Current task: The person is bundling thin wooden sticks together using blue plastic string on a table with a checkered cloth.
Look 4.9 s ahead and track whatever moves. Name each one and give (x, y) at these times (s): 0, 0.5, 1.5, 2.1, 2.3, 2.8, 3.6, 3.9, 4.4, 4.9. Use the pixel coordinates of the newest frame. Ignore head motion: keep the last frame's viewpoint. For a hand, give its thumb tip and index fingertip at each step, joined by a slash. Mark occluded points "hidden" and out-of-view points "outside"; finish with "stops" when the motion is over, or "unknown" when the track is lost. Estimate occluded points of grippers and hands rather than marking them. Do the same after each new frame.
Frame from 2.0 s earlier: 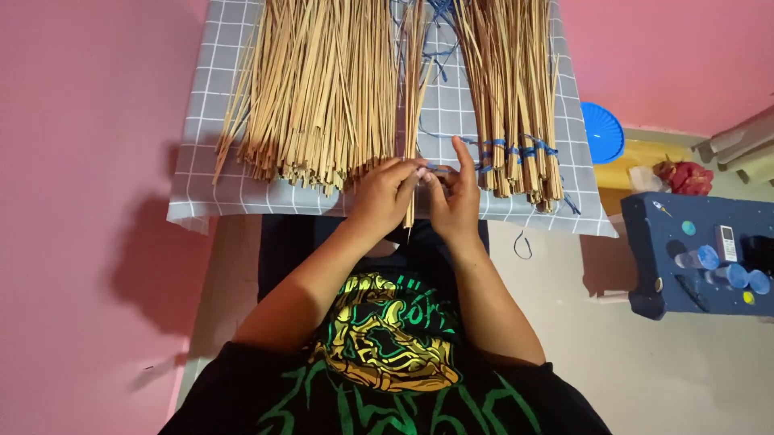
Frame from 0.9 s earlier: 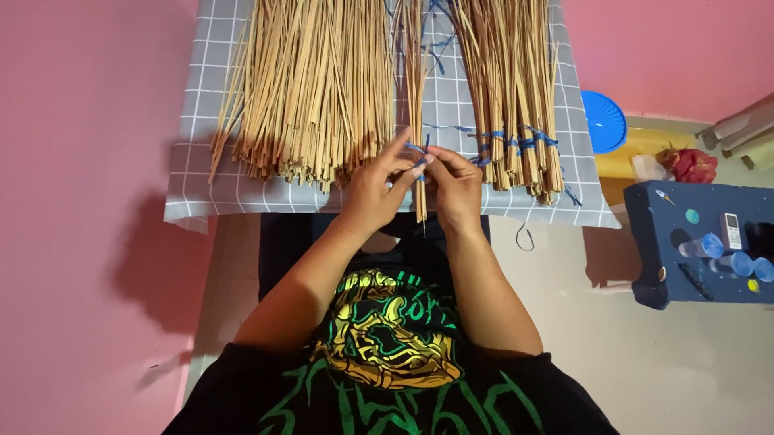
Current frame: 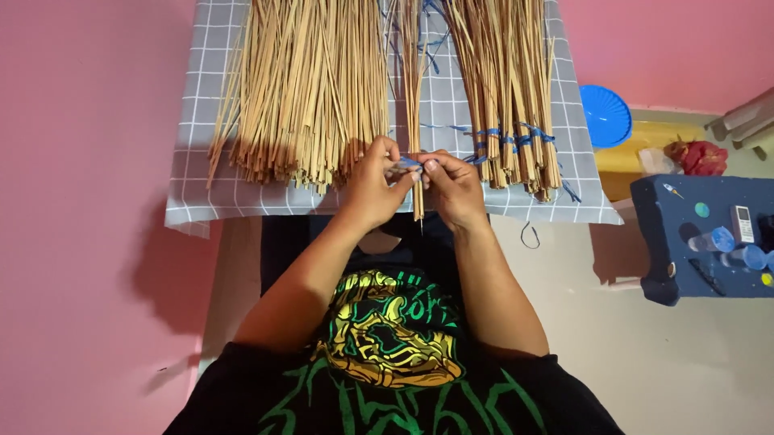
blue plastic string tie: (410, 163) (415, 172) (415, 179) (420, 177) (417, 181) (416, 185) (413, 188) (414, 191) (415, 177) (411, 179)
left hand: (414, 177)/(396, 158) (408, 157)/(403, 151) (414, 181)/(419, 170) (422, 186)/(418, 177) (421, 184)/(418, 182) (418, 182)/(420, 174) (414, 181)/(415, 166) (415, 182)/(419, 167) (412, 183)/(415, 176) (417, 189)/(413, 176)
right hand: (427, 162)/(418, 159) (428, 167)/(421, 167) (411, 170)/(415, 158) (414, 177)/(416, 162) (413, 179)/(415, 164) (413, 175)/(416, 162) (411, 182)/(414, 172) (413, 180)/(415, 170) (416, 174)/(419, 162) (419, 177)/(423, 164)

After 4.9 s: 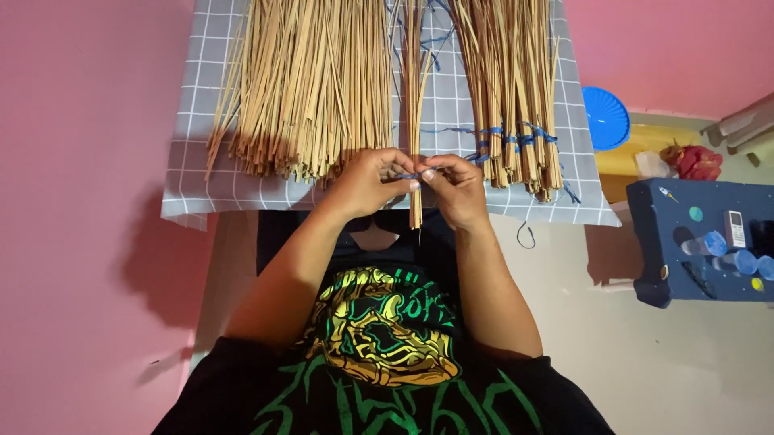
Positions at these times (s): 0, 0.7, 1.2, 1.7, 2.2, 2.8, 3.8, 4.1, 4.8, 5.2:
tied bundle of wooden sticks: (414, 94) (415, 93) (418, 94) (414, 110) (413, 127) (463, 150) (466, 147) (569, 93) (509, 109) (485, 119)
blue plastic string tie: (414, 175) (415, 178) (420, 167) (423, 175) (426, 186) (512, 255) (547, 266) (583, 203) (517, 147) (516, 144)
strand of blue plastic string: hidden hidden hidden hidden hidden hidden hidden (300, 98) (285, 169) (320, 197)
left hand: (420, 186)/(417, 172) (407, 179)/(411, 178) (394, 160)/(407, 159) (397, 159)/(400, 170) (419, 179)/(424, 186) (409, 204)/(413, 209) (400, 79)/(406, 88) (315, 100)/(343, 126) (309, 184)/(318, 203) (322, 202)/(338, 212)
right hand: (422, 174)/(426, 160) (426, 168)/(432, 157) (448, 176)/(436, 167) (460, 179)/(442, 177) (442, 200)/(438, 178) (527, 277)/(516, 240) (568, 286)/(552, 241) (580, 224)/(590, 185) (518, 157)/(524, 136) (505, 201)/(510, 184)

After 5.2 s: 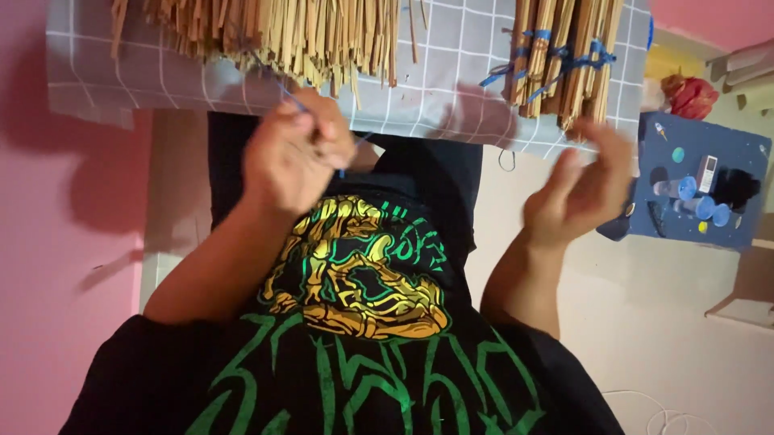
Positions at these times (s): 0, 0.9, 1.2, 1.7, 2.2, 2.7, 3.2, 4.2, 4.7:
strand of blue plastic string: (302, 111) (320, 176) (316, 173) (397, 137) (457, 25) hidden hidden hidden hidden
left hand: (306, 119)/(330, 137) (307, 150)/(328, 141) (285, 131)/(305, 127) (312, 117)/(319, 123) (243, 72)/(254, 93) (318, 176)/(328, 176) (344, 92)/(369, 97) (317, 119)/(337, 131) (320, 139)/(336, 151)
right hand: (568, 153)/(578, 127) (365, 244)/(363, 262) (368, 246)/(366, 258) (495, 157)/(498, 154) (567, 0)/(565, 3) outside outside unknown

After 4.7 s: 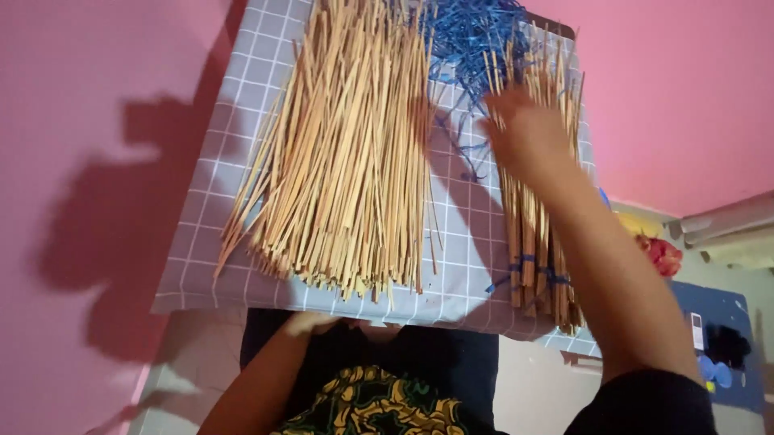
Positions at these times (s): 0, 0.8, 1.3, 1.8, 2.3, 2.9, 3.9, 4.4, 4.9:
loose bunch of wooden sticks: hidden (418, 169) (482, 185) (470, 190) (472, 197) (473, 198) (178, 169) (219, 152) (348, 150)
left hand: (345, 319)/(355, 325) (353, 326)/(354, 337) (416, 295)/(428, 289) (477, 243)/(489, 230) (463, 246)/(479, 224) (471, 263)/(483, 261) (260, 262)/(305, 268) (291, 260)/(313, 287) (367, 258)/(370, 285)
right hand: (482, 118)/(481, 102) (423, 205)/(429, 234) (453, 256)/(443, 250) (440, 283)/(430, 284) (472, 265)/(467, 263) (446, 282)/(440, 279) (356, 215)/(368, 213) (397, 214)/(404, 187) (470, 245)/(481, 219)

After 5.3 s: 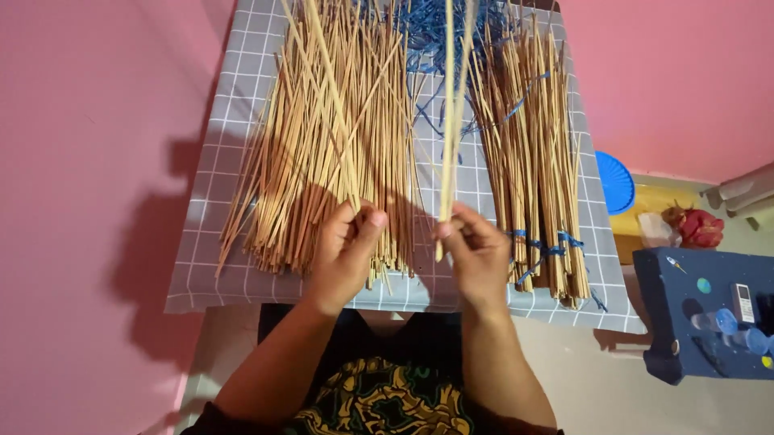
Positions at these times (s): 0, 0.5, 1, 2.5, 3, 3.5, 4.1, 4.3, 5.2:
loose bunch of wooden sticks: (335, 121) (345, 147) (267, 136) (421, 136) (624, 199) (571, 145) (452, 130) (370, 132) (337, 122)
left hand: (381, 216)/(386, 228) (399, 213)/(417, 218) (298, 216)/(328, 237) (429, 218)/(429, 237) (454, 250)/(473, 234) (433, 271)/(424, 226) (401, 270)/(416, 247) (374, 252)/(396, 252) (325, 228)/(348, 251)
right hand: (440, 226)/(447, 203) (404, 248)/(406, 242) (380, 206)/(396, 210) (420, 238)/(420, 237) (497, 232)/(479, 215) (447, 235)/(436, 241) (395, 213)/(378, 230) (356, 212)/(345, 231) (394, 223)/(402, 190)

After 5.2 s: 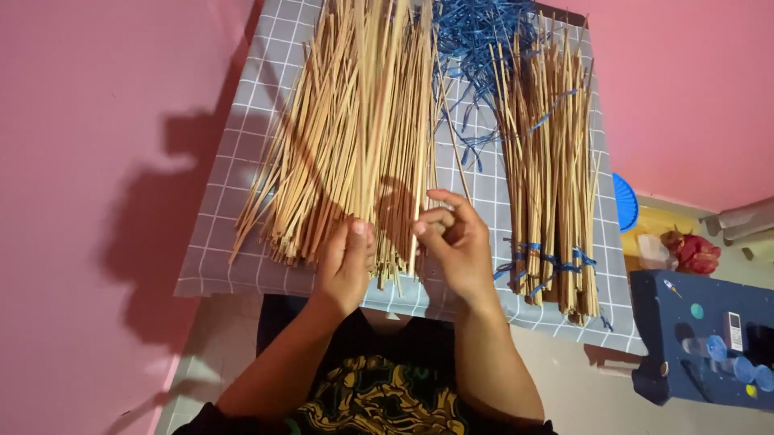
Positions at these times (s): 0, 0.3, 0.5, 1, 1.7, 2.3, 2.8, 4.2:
loose bunch of wooden sticks: (375, 121) (469, 132) (472, 134) (312, 116) (414, 127) (418, 140) (489, 139) (510, 194)
left hand: (352, 225)/(372, 250) (424, 248)/(420, 234) (416, 251)/(420, 256) (333, 216)/(350, 232) (385, 235)/(382, 269) (395, 250)/(398, 280) (442, 251)/(435, 270) (461, 266)/(445, 270)
right hand: (419, 226)/(430, 194) (417, 243)/(422, 221) (415, 240)/(412, 225) (399, 221)/(403, 217) (440, 209)/(437, 200) (460, 223)/(463, 212) (435, 247)/(443, 237) (438, 259)/(446, 248)

